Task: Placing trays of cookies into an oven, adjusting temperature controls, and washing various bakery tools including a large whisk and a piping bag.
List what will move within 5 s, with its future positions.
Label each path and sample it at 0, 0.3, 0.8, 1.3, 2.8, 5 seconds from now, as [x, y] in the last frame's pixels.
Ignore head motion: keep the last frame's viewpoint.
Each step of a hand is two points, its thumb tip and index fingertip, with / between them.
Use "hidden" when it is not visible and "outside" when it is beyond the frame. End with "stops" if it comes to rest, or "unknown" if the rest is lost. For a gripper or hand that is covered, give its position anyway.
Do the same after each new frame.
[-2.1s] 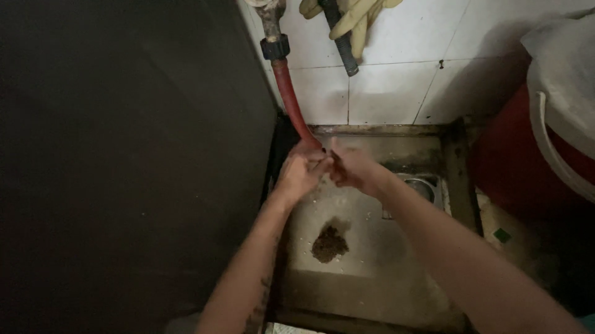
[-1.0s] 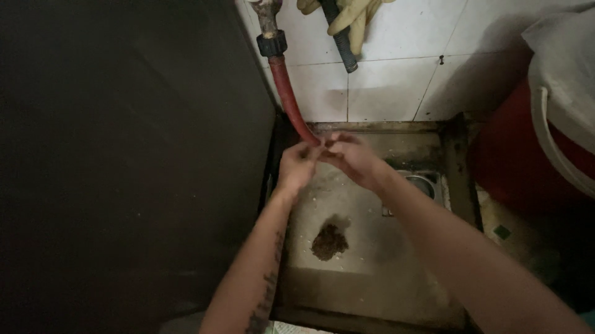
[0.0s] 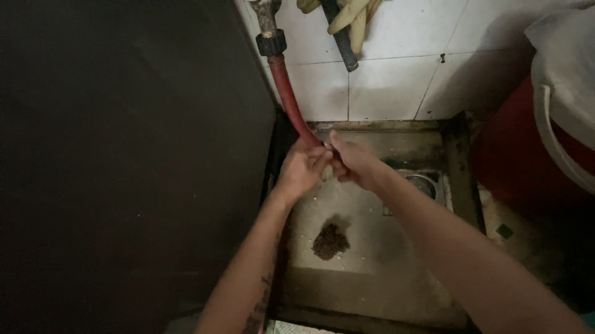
small metal piping nozzle: [330, 152] [329, 152] [327, 153] [325, 155] [320, 164] [331, 156]
right hand: [335, 131]/[330, 159] [327, 140]/[321, 144] [327, 137]/[324, 156] [325, 149]/[324, 140] [332, 159]/[329, 158] [329, 143]/[332, 159]

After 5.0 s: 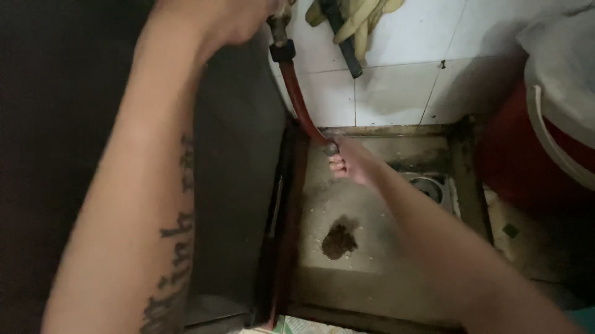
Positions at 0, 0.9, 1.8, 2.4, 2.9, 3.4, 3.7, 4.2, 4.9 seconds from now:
translucent piping bag: [562, 58] [562, 58] outside hidden hidden hidden hidden hidden hidden
small metal piping nozzle: [332, 148] hidden [438, 50] hidden hidden hidden hidden hidden hidden
right hand: [330, 135]/[333, 150] [443, 99]/[447, 98] unknown

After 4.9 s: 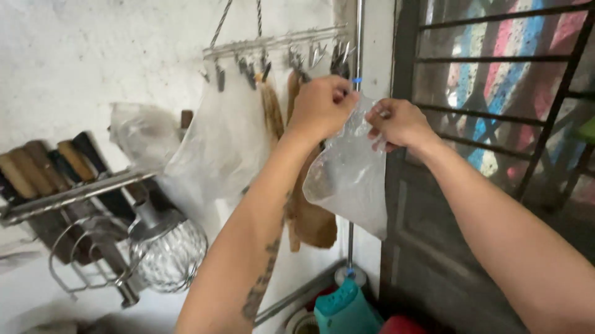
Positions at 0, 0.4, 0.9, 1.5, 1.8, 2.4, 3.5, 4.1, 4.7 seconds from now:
translucent piping bag: [351, 172] [378, 144] [380, 129] [378, 133] [378, 132] [373, 163] hidden hidden hidden
left hand: [353, 98]/[348, 94] [355, 72]/[340, 75] [362, 64]/[351, 75] [358, 67]/[351, 77] [365, 74]/[356, 86] [344, 151]/[333, 136] unknown
right hand: [371, 118]/[369, 121] [380, 98]/[378, 102] [375, 86]/[377, 92] [374, 87]/[378, 96] [376, 91]/[375, 98] [390, 174]/[377, 180] outside outside outside

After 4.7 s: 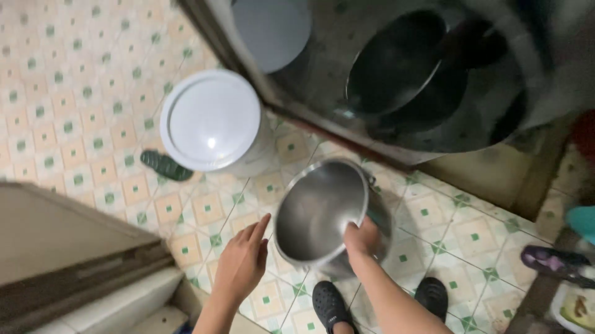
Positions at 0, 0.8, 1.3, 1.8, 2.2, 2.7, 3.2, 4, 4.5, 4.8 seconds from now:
large steel mixing bowl: [330, 218] [547, 146] outside [574, 90] outside [592, 65] outside [587, 65] outside [588, 71]
left hand: [265, 245]/[267, 216] [562, 139]/[567, 112] outside outside [527, 24]/[505, 6] [465, 84]/[464, 95] [487, 92]/[482, 101] [465, 90]/[461, 100] [480, 103]/[482, 116] [540, 52]/[519, 55]
right hand: [356, 226]/[355, 220] [556, 193]/[554, 198] outside [586, 120]/[581, 121] outside [571, 98]/[556, 107] [577, 109]/[563, 115] [583, 103]/[568, 110] [573, 103]/[558, 114] [568, 108]/[560, 113]

